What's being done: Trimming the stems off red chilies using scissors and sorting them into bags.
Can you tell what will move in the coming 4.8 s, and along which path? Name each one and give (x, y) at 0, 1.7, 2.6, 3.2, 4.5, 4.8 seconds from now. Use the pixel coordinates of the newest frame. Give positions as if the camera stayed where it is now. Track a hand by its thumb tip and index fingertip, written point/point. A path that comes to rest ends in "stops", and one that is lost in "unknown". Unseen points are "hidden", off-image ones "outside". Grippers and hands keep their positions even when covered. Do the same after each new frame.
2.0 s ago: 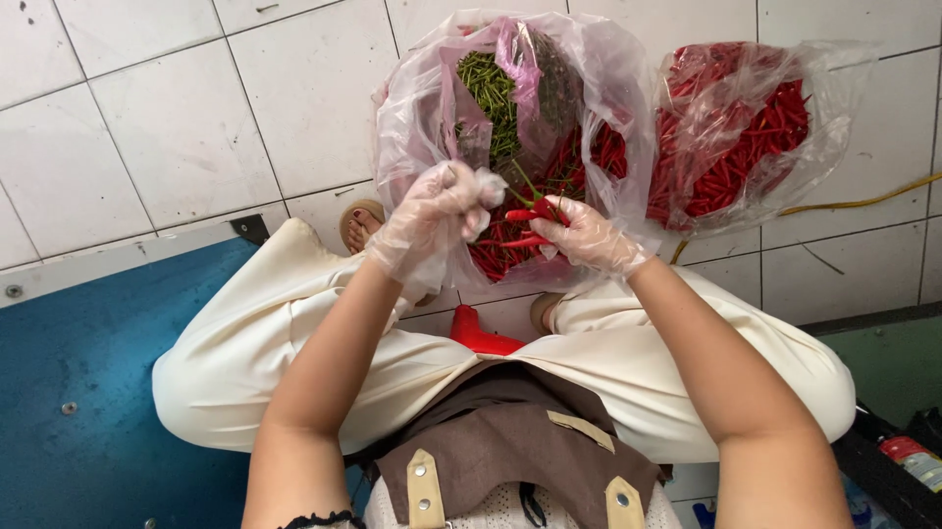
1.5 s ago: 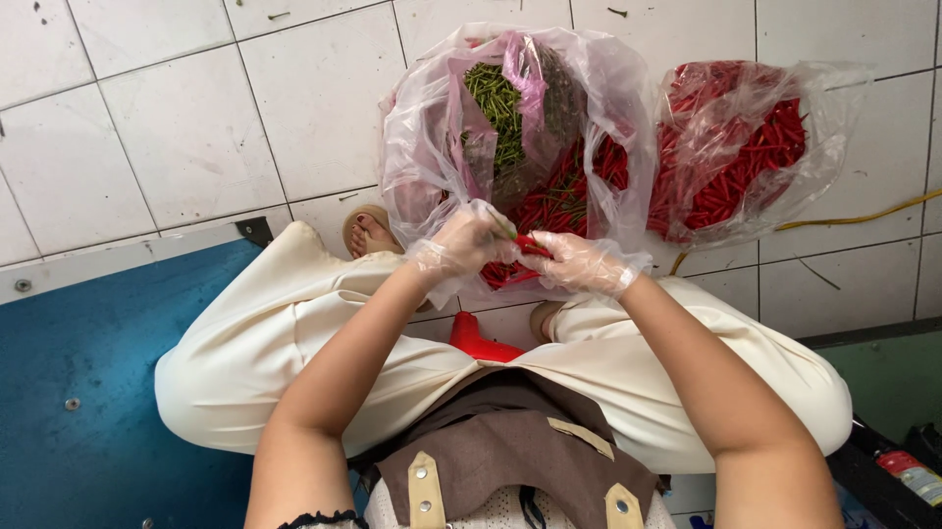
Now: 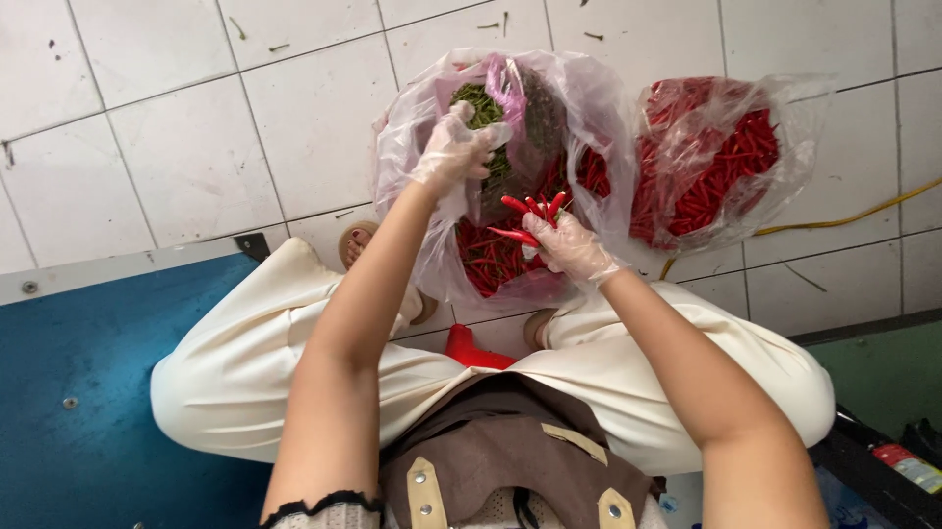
bunch of red chilies: (530, 220) (535, 228) (533, 218) (552, 202) (550, 208) (532, 225)
left hand: (491, 129)/(469, 112) (528, 229)/(531, 214) (501, 183)/(495, 165) (528, 221)/(524, 228) (529, 237)/(532, 246) (542, 280)/(554, 283)
right hand: (529, 211)/(530, 223) (518, 245)/(517, 245) (525, 217)/(527, 228) (545, 200)/(541, 205) (545, 202)/(536, 222) (539, 225)/(547, 249)

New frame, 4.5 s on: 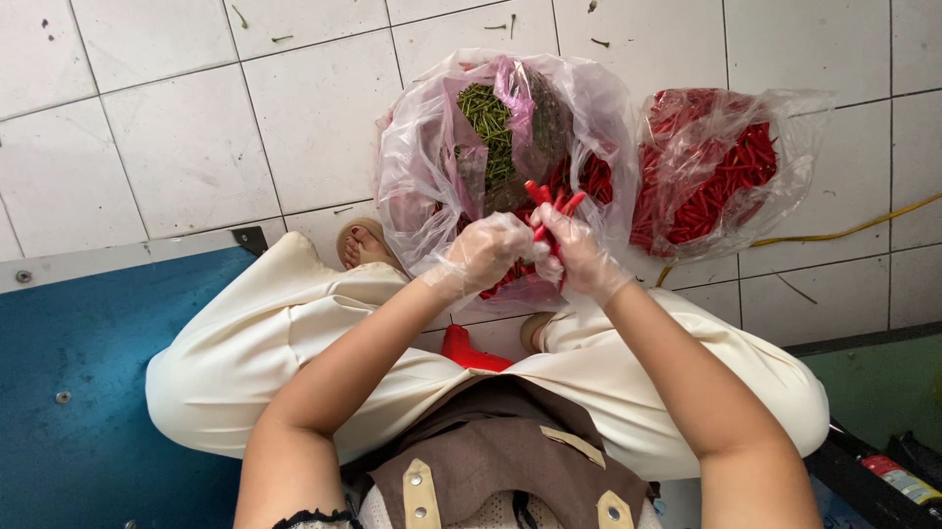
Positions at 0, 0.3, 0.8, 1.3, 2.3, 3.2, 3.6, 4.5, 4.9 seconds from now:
bunch of red chilies: (551, 210) (532, 226) (560, 210) (559, 220) (558, 216) (582, 194) (543, 212) (559, 201) (555, 205)
left hand: (528, 238)/(531, 247) (540, 281)/(553, 285) (543, 250)/(535, 259) (546, 253)/(537, 256) (522, 250)/(520, 246) (547, 227)/(540, 228) (516, 183)/(510, 194) (540, 239)/(518, 235) (526, 249)/(525, 244)
right hand: (546, 204)/(536, 224) (538, 227)/(546, 251) (571, 185)/(553, 197) (567, 191)/(552, 204) (559, 197)/(553, 204) (590, 173)/(577, 178) (544, 198)/(536, 209) (555, 192)/(543, 199) (544, 197)/(532, 208)

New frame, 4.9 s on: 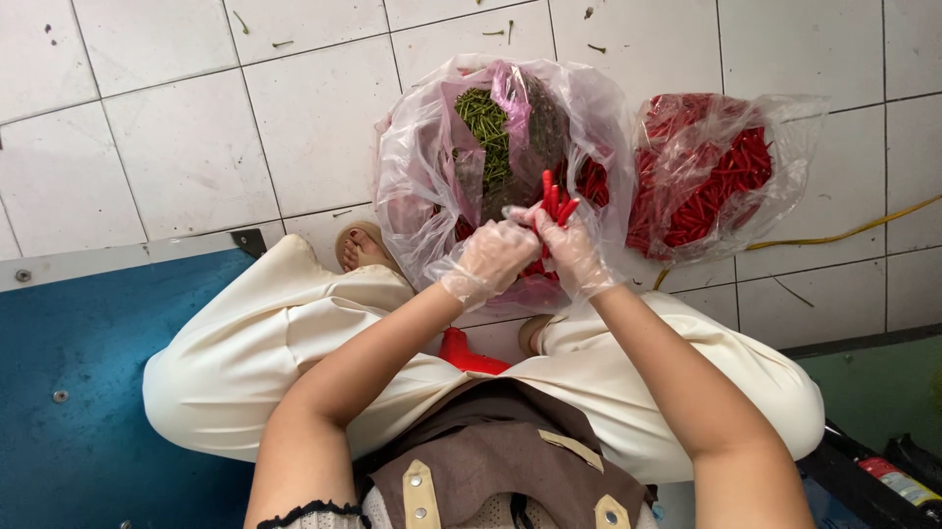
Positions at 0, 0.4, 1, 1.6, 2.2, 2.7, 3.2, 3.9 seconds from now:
bunch of red chilies: (553, 210) (545, 216) (538, 245) (554, 211) (559, 204) (702, 194) hidden hidden
left hand: (524, 254)/(524, 249) (511, 196)/(516, 156) (542, 246)/(543, 236) (509, 188)/(510, 184) (542, 255)/(544, 259) (485, 159)/(487, 143) (477, 246)/(496, 253) (491, 268)/(481, 277)
right hand: (542, 202)/(530, 213) (531, 218)/(523, 220) (514, 262)/(513, 266) (547, 202)/(536, 202) (552, 200)/(544, 209) (716, 185)/(698, 189) (608, 175)/(601, 179) (655, 224)/(652, 225)

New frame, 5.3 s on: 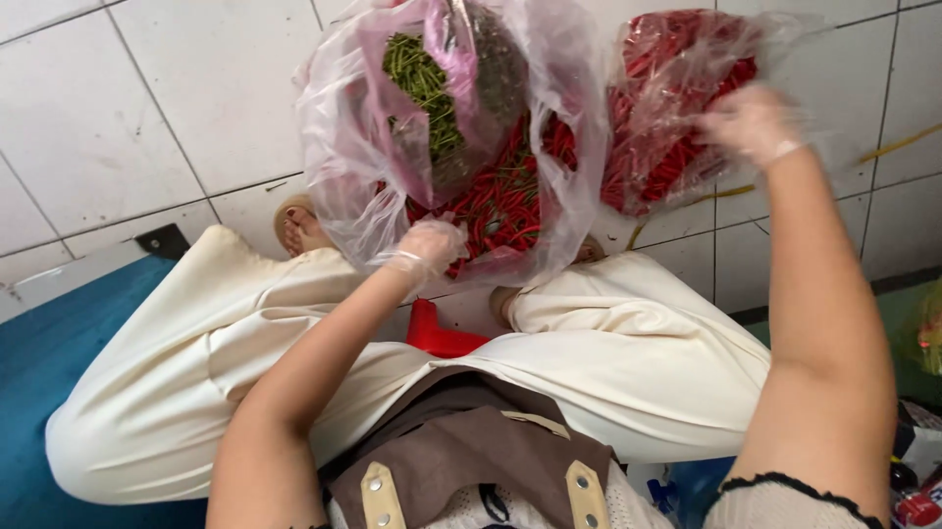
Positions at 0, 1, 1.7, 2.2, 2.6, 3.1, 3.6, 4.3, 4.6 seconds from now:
bunch of red chilies: hidden (535, 194) (492, 242) (491, 248) (502, 234) (508, 225) (483, 240) (496, 235) (514, 258)
clear bag of red chilies: (681, 109) (691, 135) stops
large pink plastic bag: (453, 143) (466, 135) (464, 159) stops
left hand: (458, 250)/(457, 247) (468, 225)/(456, 217) (450, 233)/(447, 224) (458, 260)/(455, 267) (459, 211)/(447, 201) (468, 216)/(460, 206) (490, 247)/(492, 240) (470, 226)/(459, 229) (483, 278)/(482, 288)
right hand: (708, 127)/(712, 133) (529, 212)/(530, 205) (493, 217)/(487, 214) (482, 249)/(478, 245) (501, 212)/(494, 210) (513, 194)/(499, 187) (477, 244)/(469, 239) (503, 197)/(488, 196) (491, 232)/(487, 238)

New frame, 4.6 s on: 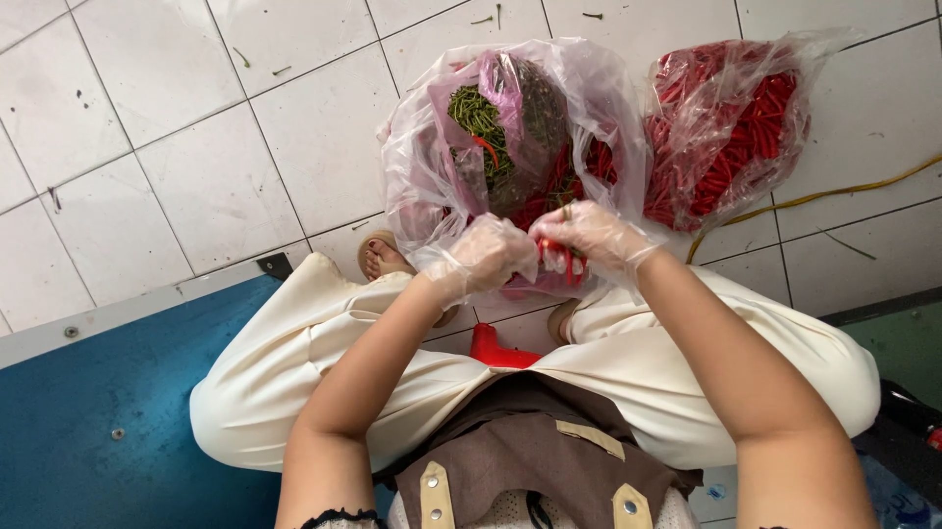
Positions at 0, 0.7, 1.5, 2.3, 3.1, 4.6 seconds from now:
bunch of red chilies: (559, 247) (532, 226) (536, 244) (550, 244) (585, 198) (544, 214)
left hand: (530, 262)/(529, 270) (536, 245)/(540, 240) (542, 229)/(536, 225) (540, 258)/(539, 252) (545, 240)/(548, 205) (521, 202)/(515, 191)
right hand: (538, 227)/(535, 235) (537, 206)/(524, 208) (516, 269)/(510, 251) (538, 240)/(553, 235) (566, 191)/(566, 202) (516, 220)/(523, 223)

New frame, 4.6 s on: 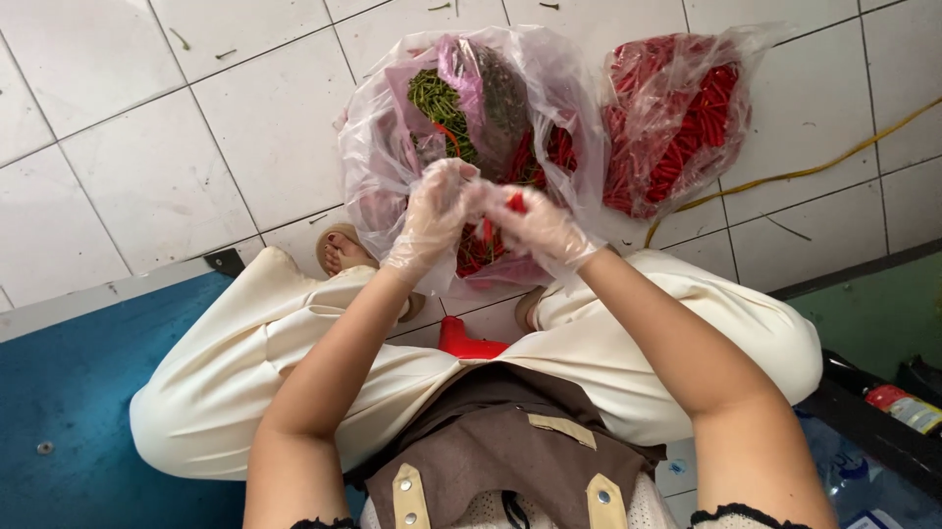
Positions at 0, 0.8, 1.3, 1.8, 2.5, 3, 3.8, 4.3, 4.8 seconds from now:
bunch of red chilies: (512, 204) (653, 137) hidden hidden hidden hidden hidden hidden hidden
bunch of red chilies: hidden hidden hidden hidden hidden (548, 174) (520, 181) (518, 193) (516, 203)
large pink plastic bag: (473, 159) (473, 159) (473, 159) (492, 157) (476, 171) stops
left hand: (489, 193)/(482, 183) (489, 180)/(463, 157) (447, 148)/(453, 129) (450, 162)/(464, 141) (451, 169)/(463, 147) (481, 192)/(482, 168) (493, 180)/(484, 154) (488, 208)/(492, 202) (491, 232)/(480, 231)
right hand: (484, 211)/(491, 214) (665, 109)/(660, 115) (611, 137)/(597, 129) (602, 151)/(607, 143) (539, 166)/(556, 167) (523, 190)/(529, 181) (499, 207)/(497, 202) (521, 207)/(525, 208) (500, 218)/(508, 226)

